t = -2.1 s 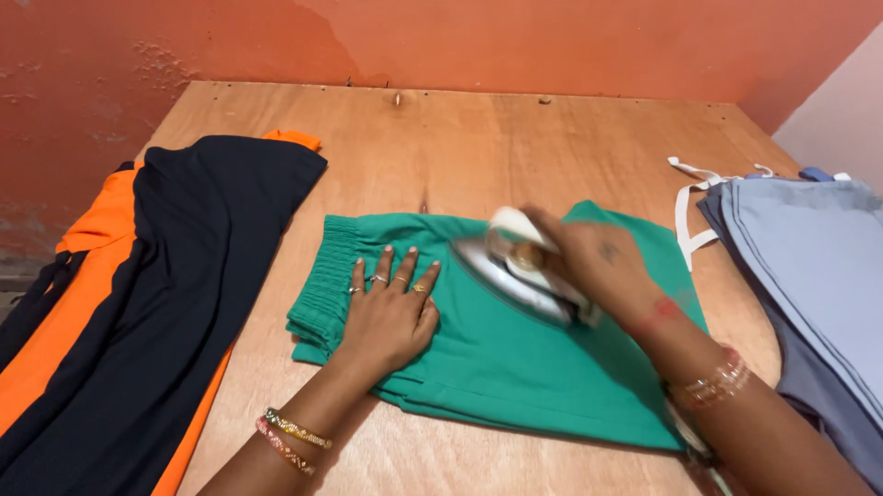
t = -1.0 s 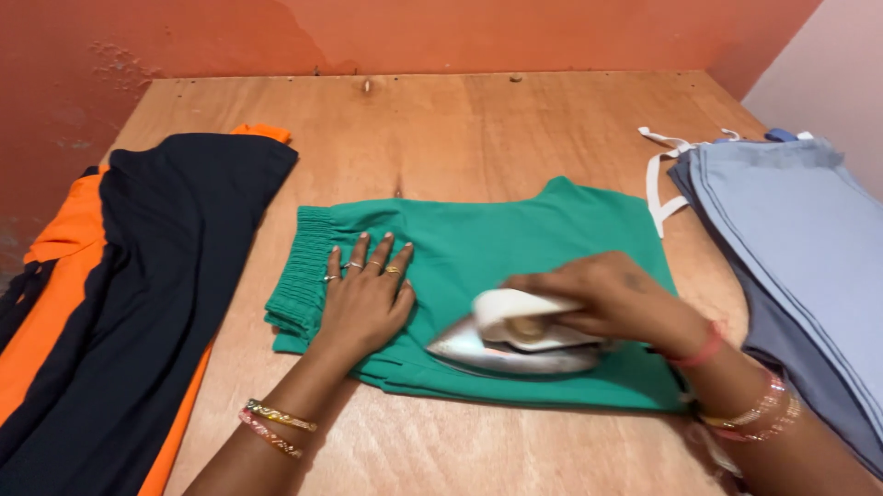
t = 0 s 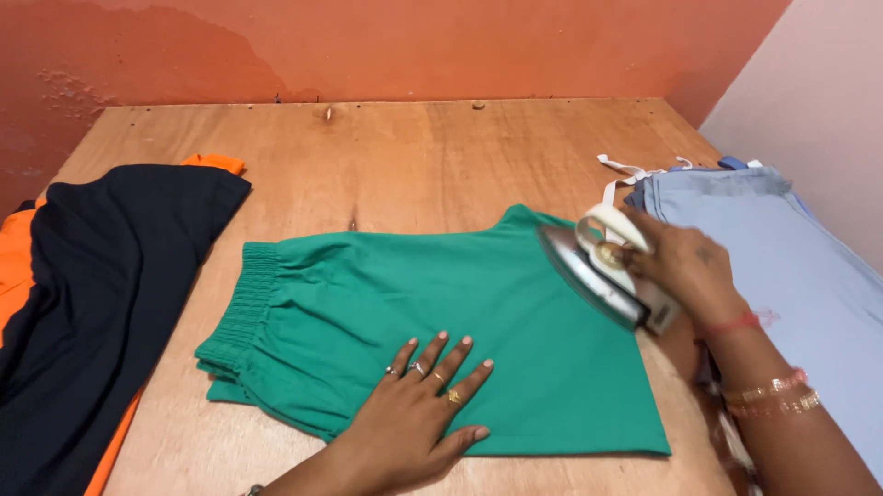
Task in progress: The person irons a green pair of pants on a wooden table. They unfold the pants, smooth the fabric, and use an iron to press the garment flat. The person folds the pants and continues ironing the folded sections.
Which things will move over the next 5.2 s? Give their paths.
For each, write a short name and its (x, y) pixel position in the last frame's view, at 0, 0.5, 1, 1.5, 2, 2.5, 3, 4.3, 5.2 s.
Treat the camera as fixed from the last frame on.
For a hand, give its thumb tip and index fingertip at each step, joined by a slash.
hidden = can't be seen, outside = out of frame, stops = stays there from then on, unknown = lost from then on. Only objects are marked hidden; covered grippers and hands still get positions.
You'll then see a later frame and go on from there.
white and steel clothes iron: (607, 271) (606, 367) (586, 278) (549, 272) (560, 351) (392, 267) (499, 308) (381, 351) (358, 291)
left hand: (482, 431)/(486, 363) (483, 432)/(485, 365) (486, 421)/(490, 355) (489, 452)/(493, 377) (492, 484)/(512, 422) outside/(522, 441) outside/(518, 440) (276, 308)/(282, 271) (295, 321)/(269, 259)
right hand: (618, 257)/(621, 212) (641, 364)/(626, 311) (594, 273)/(587, 232) (552, 256)/(562, 232) (566, 345)/(561, 292) (382, 257)/(392, 222) (497, 304)/(491, 257) (390, 345)/(364, 302) (356, 274)/(359, 246)

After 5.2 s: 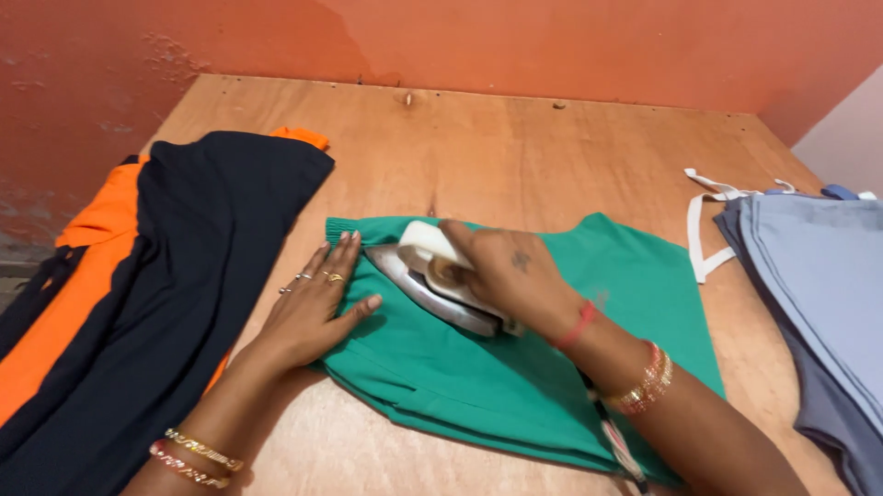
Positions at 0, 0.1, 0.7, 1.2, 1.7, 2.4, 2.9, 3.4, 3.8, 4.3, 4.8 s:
white and steel clothes iron: (441, 281) (456, 271) (735, 333) (746, 486) outside outside stops
green pants: (517, 344) (517, 344) (517, 344) (517, 344) (517, 344) (515, 345) (513, 350) (516, 351) (515, 355) (538, 350) (560, 225)
left hand: (377, 303)/(357, 239) (382, 316)/(365, 248) (376, 314)/(367, 254) (348, 290)/(349, 251) (357, 295)/(353, 251) (334, 280)/(291, 280) (330, 299)/(299, 309) (334, 290)/(326, 288) (321, 294)/(297, 247) (298, 276)/(316, 249) (2, 203)/(177, 157)
right hand: (447, 265)/(453, 238) (460, 258)/(469, 227) (738, 308)/(757, 289) (756, 485)/(764, 422) outside/(514, 467) (764, 481)/(699, 425) (755, 466)/(691, 417) (757, 472)/(696, 417) (757, 476)/(693, 425) (830, 420)/(774, 372) outside

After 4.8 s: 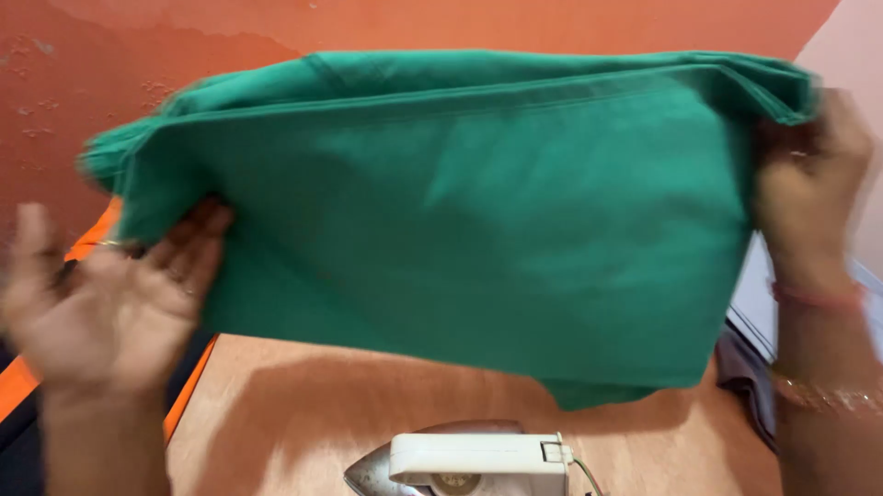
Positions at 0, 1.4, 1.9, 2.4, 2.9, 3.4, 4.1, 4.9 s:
white and steel clothes iron: (464, 464) outside (500, 463) (436, 295) (440, 260) (524, 244) (618, 274) (550, 290)
green pants: (462, 214) (469, 288) stops
left hand: (32, 218)/(162, 185) (333, 288)/(284, 272) (324, 280)/(296, 245) (381, 279)/(377, 247) (389, 283)/(384, 248) (388, 286)/(384, 252) (398, 291)/(379, 261) (382, 274)/(361, 241)
right hand: (768, 124)/(762, 123) outside/(428, 474) (545, 493)/(509, 409) (434, 286)/(421, 232) (433, 243)/(428, 196) (519, 222)/(522, 182) (623, 254)/(627, 216) (553, 286)/(539, 237)

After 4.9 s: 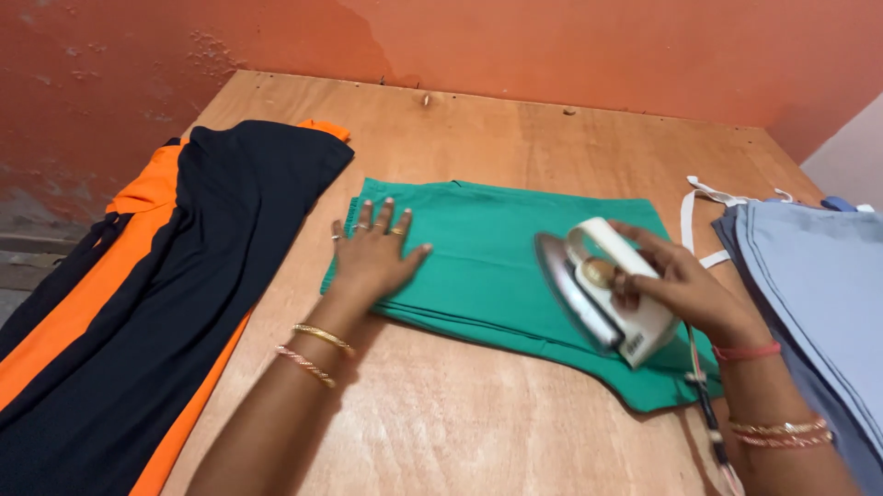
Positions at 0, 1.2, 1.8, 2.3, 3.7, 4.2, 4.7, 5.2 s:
white and steel clothes iron: (607, 289) (434, 286) (629, 288) (561, 295) (621, 283) (619, 244) (658, 231) (696, 322)
left hand: (426, 250)/(406, 213) (348, 203)/(384, 202) (402, 248)/(389, 208) (407, 234)/(390, 208) (504, 268)/(485, 226) stops
right hand: (616, 286)/(603, 230) (450, 279)/(401, 221) (640, 282)/(630, 215) (567, 291)/(552, 223) (616, 258)/(621, 215) (633, 228)/(630, 180) (671, 205)/(682, 168) (722, 306)/(719, 254)

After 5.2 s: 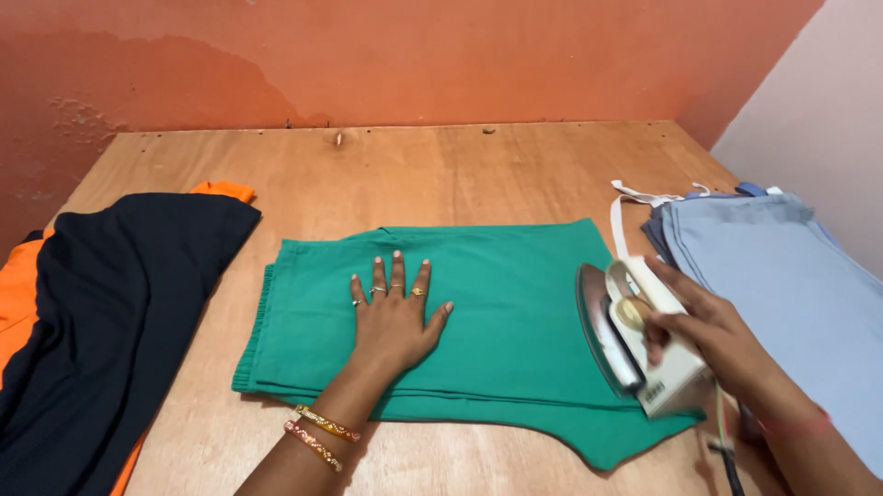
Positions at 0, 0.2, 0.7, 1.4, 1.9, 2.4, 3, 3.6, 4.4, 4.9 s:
white and steel clothes iron: (637, 335) (629, 288) (658, 351) (528, 277) (457, 284) (421, 338) (401, 353) (479, 279) (581, 277) (609, 356)
left hand: (448, 305)/(424, 261) (447, 302)/(423, 258) (403, 328)/(387, 278) (369, 312)/(342, 265) (359, 327)/(337, 276) (324, 283)/(325, 266) (324, 292)/(316, 262) (388, 315)/(365, 270) stops
right hand: (658, 317)/(648, 263) (644, 270)/(645, 223) (679, 350)/(663, 285) (536, 271)/(517, 214) (465, 264)/(454, 219) (433, 324)/(414, 284) (418, 336)/(401, 307) (483, 256)/(501, 242) (564, 265)/(601, 242) (601, 349)/(637, 315)

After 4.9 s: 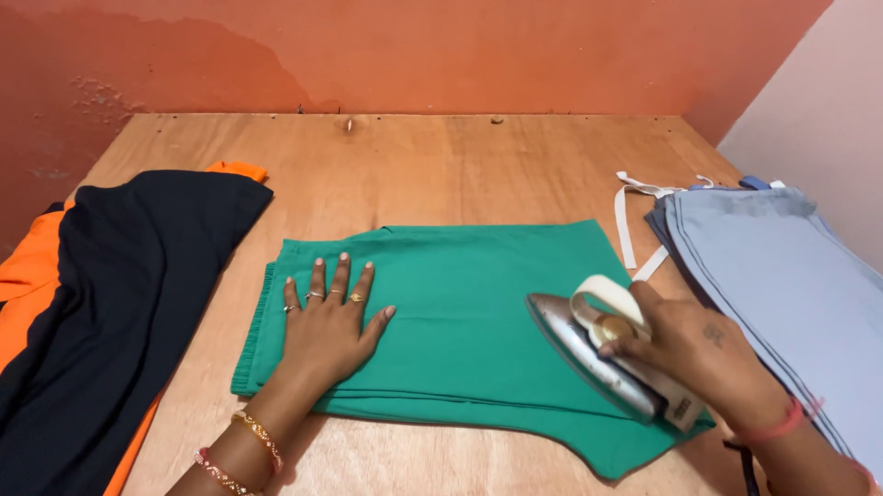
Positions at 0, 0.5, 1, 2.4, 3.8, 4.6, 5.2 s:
white and steel clothes iron: (613, 350) (624, 321) (486, 297) (450, 277) (271, 359) (391, 285) (484, 284)
left hand: (389, 309)/(366, 264) (389, 309)/(367, 265) (384, 306)/(370, 264) (482, 228)/(475, 232) (298, 309)/(297, 306) (404, 237)/(397, 240) (503, 231)/(491, 236)
right hand: (604, 342)/(641, 309) (618, 320)/(629, 272) (485, 288)/(502, 259) (503, 318)/(499, 277) (502, 321)/(498, 278) (505, 323)/(498, 280) (555, 295)/(554, 257)

